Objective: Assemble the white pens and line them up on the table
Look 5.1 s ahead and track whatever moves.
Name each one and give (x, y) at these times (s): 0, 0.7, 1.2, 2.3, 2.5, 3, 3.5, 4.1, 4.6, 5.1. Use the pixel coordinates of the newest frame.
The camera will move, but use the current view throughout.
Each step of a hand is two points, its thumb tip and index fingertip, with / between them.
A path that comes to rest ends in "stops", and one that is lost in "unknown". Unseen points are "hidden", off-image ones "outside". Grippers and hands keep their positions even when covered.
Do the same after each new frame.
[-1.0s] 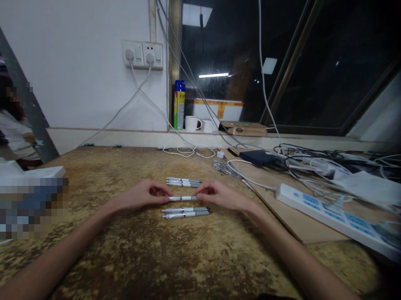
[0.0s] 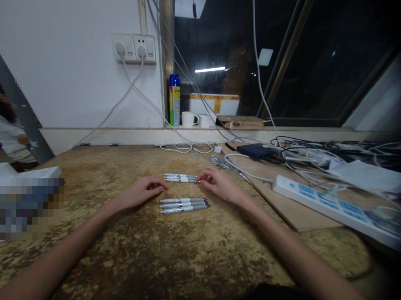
white pen with grey grip: (182, 181) (181, 181) (181, 183) (176, 183) (177, 183) (177, 186) stops
left hand: (166, 189)/(170, 191) (165, 186)/(169, 189) (166, 186)/(170, 189) (172, 186)/(175, 183) (172, 186)/(175, 185) (172, 186)/(171, 193) (173, 183)/(170, 198) (173, 187)/(177, 188) (174, 187)/(177, 190) (174, 187)/(176, 192)
right hand: (202, 182)/(198, 182) (199, 184)/(196, 182) (196, 185)/(196, 184) (187, 187)/(185, 188) (187, 187)/(184, 187) (191, 186)/(188, 189) (194, 185)/(187, 187) (186, 187)/(186, 186) (183, 190)/(183, 189) (184, 187)/(183, 186)

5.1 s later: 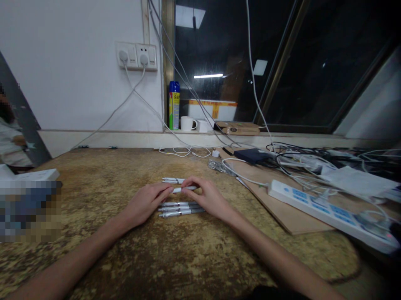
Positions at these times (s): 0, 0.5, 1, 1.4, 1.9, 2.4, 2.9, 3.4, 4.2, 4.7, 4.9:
white pen with grey grip: (177, 190) (176, 189) (175, 188) (172, 186) (168, 182) (169, 186) (161, 178) (160, 181) stops
thin pen ink refill: hidden hidden hidden hidden (178, 179) (183, 183) (186, 171) (188, 164) (186, 167) (187, 167) (184, 170)
grey pen grip section: hidden hidden (194, 182) (193, 178) (202, 173) (201, 175) (200, 178) hidden hidden (201, 176) (199, 177)
left hand: (173, 190)/(175, 196) (173, 188)/(168, 202) (172, 184)/(175, 199) (174, 189)/(180, 183) (167, 186)/(178, 180) (169, 189)/(181, 184) (164, 181)/(171, 173) (164, 183)/(169, 178) (159, 184)/(167, 178) stops
right hand: (183, 191)/(182, 190) (183, 190)/(183, 185) (188, 188)/(189, 184) (188, 182)/(187, 179) (198, 172)/(196, 172) (189, 181)/(187, 187) (202, 167)/(200, 175) (203, 166)/(203, 165) (201, 168)/(200, 169) (202, 167)/(200, 173) (200, 165)/(197, 175)

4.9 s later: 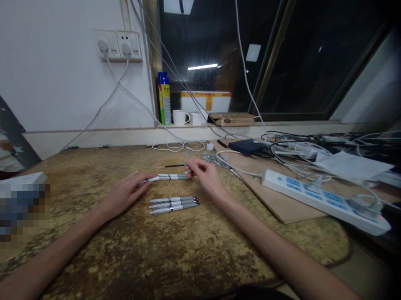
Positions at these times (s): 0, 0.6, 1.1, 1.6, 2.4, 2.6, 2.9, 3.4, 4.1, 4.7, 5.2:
white pen with grey grip: (150, 180) (150, 180) (151, 180) (152, 178) (153, 184) (153, 184) (151, 181) (158, 181) (163, 187) stops
thin pen ink refill: (173, 166) (172, 166) (179, 167) (178, 171) (172, 178) (171, 180) (168, 177) hidden hidden hidden hidden
grey pen grip section: (189, 172) (192, 174) (195, 174) (194, 175) (182, 183) (179, 181) (187, 171) (183, 175) hidden hidden hidden
left hand: (151, 184)/(158, 177) (150, 185)/(157, 177) (152, 183)/(158, 179) (150, 180)/(158, 177) (158, 187)/(165, 180) (157, 185)/(163, 180) (155, 183)/(161, 178) (157, 185)/(164, 180) (161, 189)/(167, 190) (164, 192)/(170, 186) (163, 191)/(168, 186)
right hand: (188, 161)/(187, 171) (191, 159)/(188, 175) (195, 160)/(192, 173) (192, 163)/(191, 175) (179, 177)/(179, 181) (181, 172)/(178, 179) (188, 169)/(185, 169) (179, 177)/(178, 175) (176, 182)/(173, 180) stops

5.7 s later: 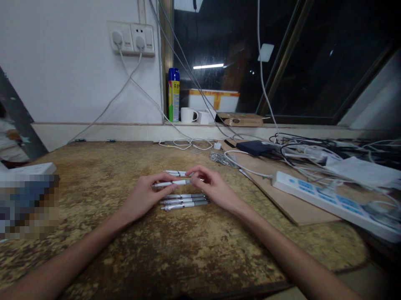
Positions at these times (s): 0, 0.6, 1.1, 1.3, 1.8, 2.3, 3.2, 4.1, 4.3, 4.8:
white pen with grey grip: (176, 183) (176, 183) (172, 183) (174, 168) (205, 165) (209, 161) (206, 161) (180, 184) (181, 188) (182, 192)
left hand: (177, 186)/(180, 183) (178, 185)/(178, 184) (177, 180)/(182, 179) (167, 170)/(174, 173) (160, 171)/(167, 175) (161, 172)/(166, 177) (161, 172)/(167, 177) (168, 183)/(169, 184) (169, 188)/(170, 189) (170, 192)/(171, 193)
right hand: (190, 177)/(186, 178) (190, 176)/(184, 178) (175, 169)/(171, 168) (178, 150)/(176, 156) (221, 139)/(218, 156) (226, 139)/(220, 148) (218, 139)/(213, 146) (188, 185)/(190, 188) (190, 190)/(190, 192) (192, 192)/(191, 194)

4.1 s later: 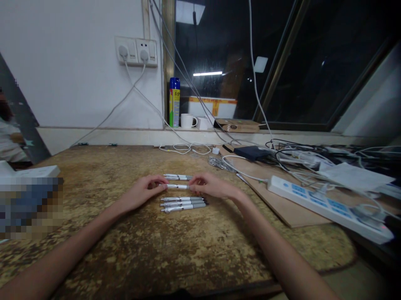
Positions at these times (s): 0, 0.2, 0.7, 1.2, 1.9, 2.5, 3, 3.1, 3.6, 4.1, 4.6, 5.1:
white pen with grey grip: (180, 187) (181, 191) (182, 194) stops
white pen with grey grip: (180, 178) (180, 178) (180, 178) (180, 178) (180, 180) (174, 180) stops
left hand: (169, 186)/(170, 187) (170, 190)/(171, 192) (170, 194)/(172, 195) (168, 186)/(169, 191) (167, 182)/(171, 182) (169, 185)/(173, 181) (167, 181)/(168, 190) (168, 181)/(169, 189) (170, 182)/(173, 184) (169, 182)/(170, 188) (168, 180)/(166, 192) (167, 179)/(160, 196)
right hand: (188, 188)/(189, 191) (189, 193)/(190, 195) (191, 195)/(191, 197) (196, 179)/(194, 178) (190, 182)/(192, 182) (179, 183)/(179, 188) (180, 183)/(180, 187) (180, 184)/(180, 186) (178, 183)/(178, 182) (178, 182)/(177, 180) (179, 182)/(178, 177) (182, 182)/(183, 177)

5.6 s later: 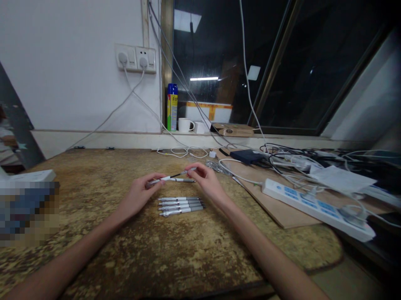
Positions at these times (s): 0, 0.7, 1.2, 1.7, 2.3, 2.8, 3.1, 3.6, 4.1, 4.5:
white pen with grey grip: (161, 180) (160, 180) (153, 174) (155, 178) (156, 179) (156, 177) (157, 176) (161, 181) stops
thin pen ink refill: (176, 175) (176, 177) (187, 163) (182, 162) (181, 163) (182, 163) (182, 168) (178, 177) (177, 179) (175, 176)
grey pen grip section: (190, 171) (193, 171) (195, 171) hidden hidden hidden (194, 173) (185, 182) (184, 185) (192, 171)
left hand: (166, 182)/(168, 180) (165, 182)/(169, 179) (160, 176)/(162, 172) (160, 180)/(164, 176) (160, 180)/(164, 176) (160, 177)/(164, 175) (159, 176)/(164, 176) (165, 182)/(169, 179) stops
right hand: (188, 171)/(186, 171) (183, 174)/(182, 182) (200, 161)/(196, 170) (196, 165)/(193, 164) (195, 165)/(191, 165) (196, 163)/(193, 168) (196, 163)/(193, 173) (186, 174)/(184, 181) (187, 171)/(181, 185) (195, 168)/(192, 169)

